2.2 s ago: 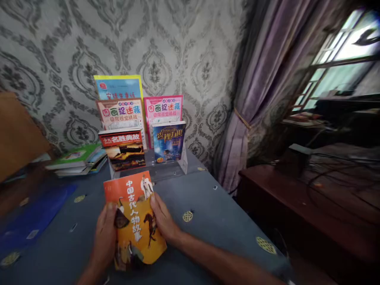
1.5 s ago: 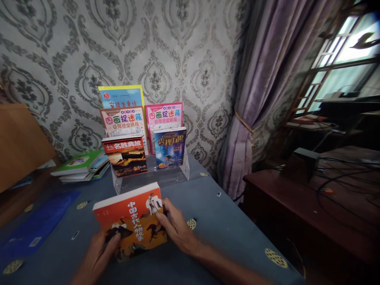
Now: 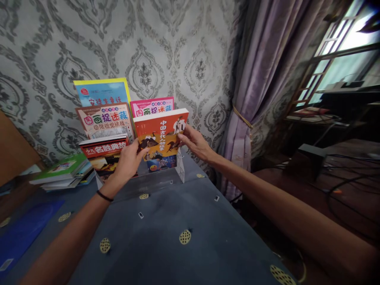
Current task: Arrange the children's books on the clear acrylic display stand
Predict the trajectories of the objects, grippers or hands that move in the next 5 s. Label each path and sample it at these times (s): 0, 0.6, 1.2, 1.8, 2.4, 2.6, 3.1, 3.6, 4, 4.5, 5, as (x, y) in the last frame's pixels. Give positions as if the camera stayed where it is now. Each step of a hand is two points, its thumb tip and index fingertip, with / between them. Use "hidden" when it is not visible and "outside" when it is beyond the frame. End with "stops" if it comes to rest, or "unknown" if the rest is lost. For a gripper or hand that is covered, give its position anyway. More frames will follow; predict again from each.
orange illustrated book: (160, 136) (155, 147) (107, 151) (105, 151) (110, 169) (114, 169) (116, 173) (120, 176) (118, 178) (118, 181) (120, 181)
left hand: (147, 148)/(146, 145) (138, 161)/(137, 158) (97, 160)/(92, 162) (94, 162)/(90, 164) (98, 179)/(97, 177) (101, 179)/(103, 173) unknown
right hand: (177, 134)/(174, 131) (171, 144)/(168, 142) (120, 149)/(122, 145) (119, 151)/(121, 145) (123, 167)/(124, 165) (127, 168)/(127, 166) (127, 171)/(130, 169) (130, 173)/(134, 174) (132, 173)/(135, 175) (131, 176)/(134, 177) (129, 182)/(133, 179)

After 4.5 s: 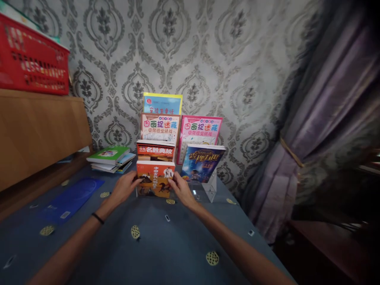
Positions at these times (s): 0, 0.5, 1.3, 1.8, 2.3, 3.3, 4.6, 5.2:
thin blue booklet with white lettering: (71, 199) (71, 199) (71, 199) (71, 199) (71, 199) (71, 199) (71, 197) (93, 215)
left hand: (141, 179)/(141, 179) (139, 180)/(138, 181) (135, 184)/(137, 181) (137, 185)/(137, 182) (138, 185)/(136, 181) (136, 189)/(134, 186) (79, 207)/(81, 204) (80, 235)/(94, 227)
right hand: (168, 179)/(169, 181) (164, 184)/(165, 182) (166, 187)/(164, 181) (192, 174)/(191, 169) (216, 155)/(217, 150) (213, 157)/(219, 160) (179, 203)/(180, 199) (152, 227)/(148, 218)

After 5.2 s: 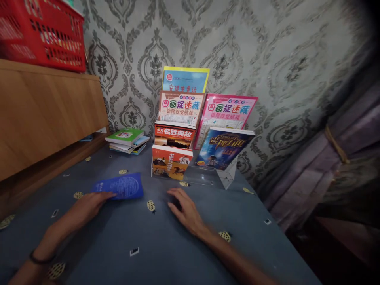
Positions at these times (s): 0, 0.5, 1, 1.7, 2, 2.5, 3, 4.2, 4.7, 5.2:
thin blue booklet with white lettering: (118, 188) (149, 213) (146, 216) (143, 217) (146, 219) (147, 218) (148, 216) (155, 202) (150, 228) (147, 230)
left hand: (107, 202)/(118, 198) (131, 235)/(146, 228) (154, 234)/(160, 211) (136, 214)/(133, 195) (134, 213)/(133, 195) (140, 239)/(142, 212) (132, 238)/(146, 221) (131, 197)/(132, 198) (141, 226)/(152, 211) (140, 225)/(140, 207)
right hand: (169, 204)/(165, 196) (119, 217)/(124, 201) (158, 210)/(159, 195) (148, 225)/(151, 204) (125, 284)/(122, 241) (164, 251)/(159, 222) (168, 244)/(161, 223) (189, 220)/(195, 198) (141, 239)/(141, 207) (159, 221)/(162, 200)

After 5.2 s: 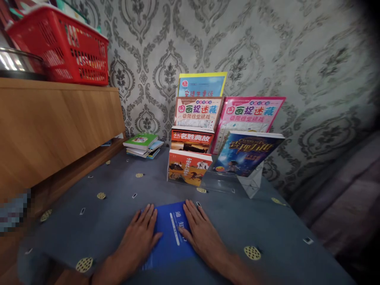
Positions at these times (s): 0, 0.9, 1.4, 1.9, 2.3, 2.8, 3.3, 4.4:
thin blue booklet with white lettering: (166, 236) (167, 241) (173, 195) (187, 168) (189, 168) (187, 165) stops
left hand: (157, 230)/(157, 211) (168, 215)/(162, 208) (160, 184)/(156, 188) (168, 169)/(166, 169) (173, 163)/(174, 165) (169, 166)/(170, 167) (170, 168)/(169, 170) (172, 164)/(170, 159)
right hand: (177, 227)/(180, 205) outside/(150, 278) (190, 217)/(189, 224) (204, 173)/(203, 182) (208, 167)/(206, 172) (202, 171)/(203, 180) (201, 172)/(201, 179) (203, 167)/(200, 168)

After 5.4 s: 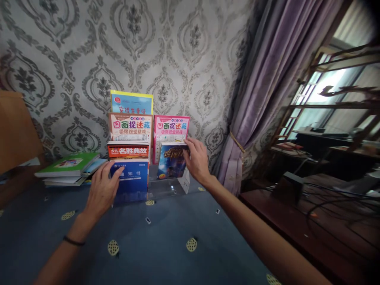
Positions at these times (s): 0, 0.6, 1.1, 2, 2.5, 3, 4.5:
dark blue fantasy book with gold title: (173, 161) (171, 162) (172, 163) (171, 162) (172, 162) hidden (124, 178)
left hand: (116, 178)/(123, 168) (114, 178)/(123, 168) (113, 179)/(122, 169) (114, 178)/(122, 168) (114, 180)/(122, 169) (113, 179)/(122, 169) (115, 179)/(115, 166)
right hand: (184, 151)/(180, 143) (182, 155)/(180, 147) (180, 153)/(179, 147) (175, 153)/(175, 150) (174, 153)/(175, 149) unknown

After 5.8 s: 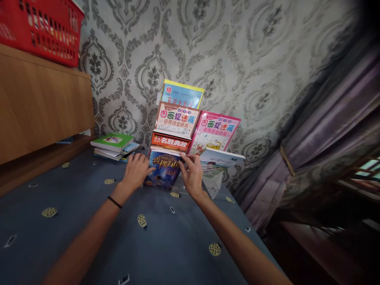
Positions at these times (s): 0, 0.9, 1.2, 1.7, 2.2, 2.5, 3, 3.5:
left hand: (154, 166)/(148, 163) (152, 161)/(149, 161) (153, 160)/(149, 149) (153, 161)/(154, 148) (151, 163)/(152, 146) (151, 164)/(152, 146) (150, 164)/(150, 152) (149, 165)/(149, 160)
right hand: (180, 162)/(178, 153) (181, 160)/(179, 151) (185, 162)/(184, 153) (184, 159)/(181, 154) (184, 159)/(180, 156) (184, 158)/(180, 157) (183, 161)/(183, 154) (176, 171)/(179, 170)

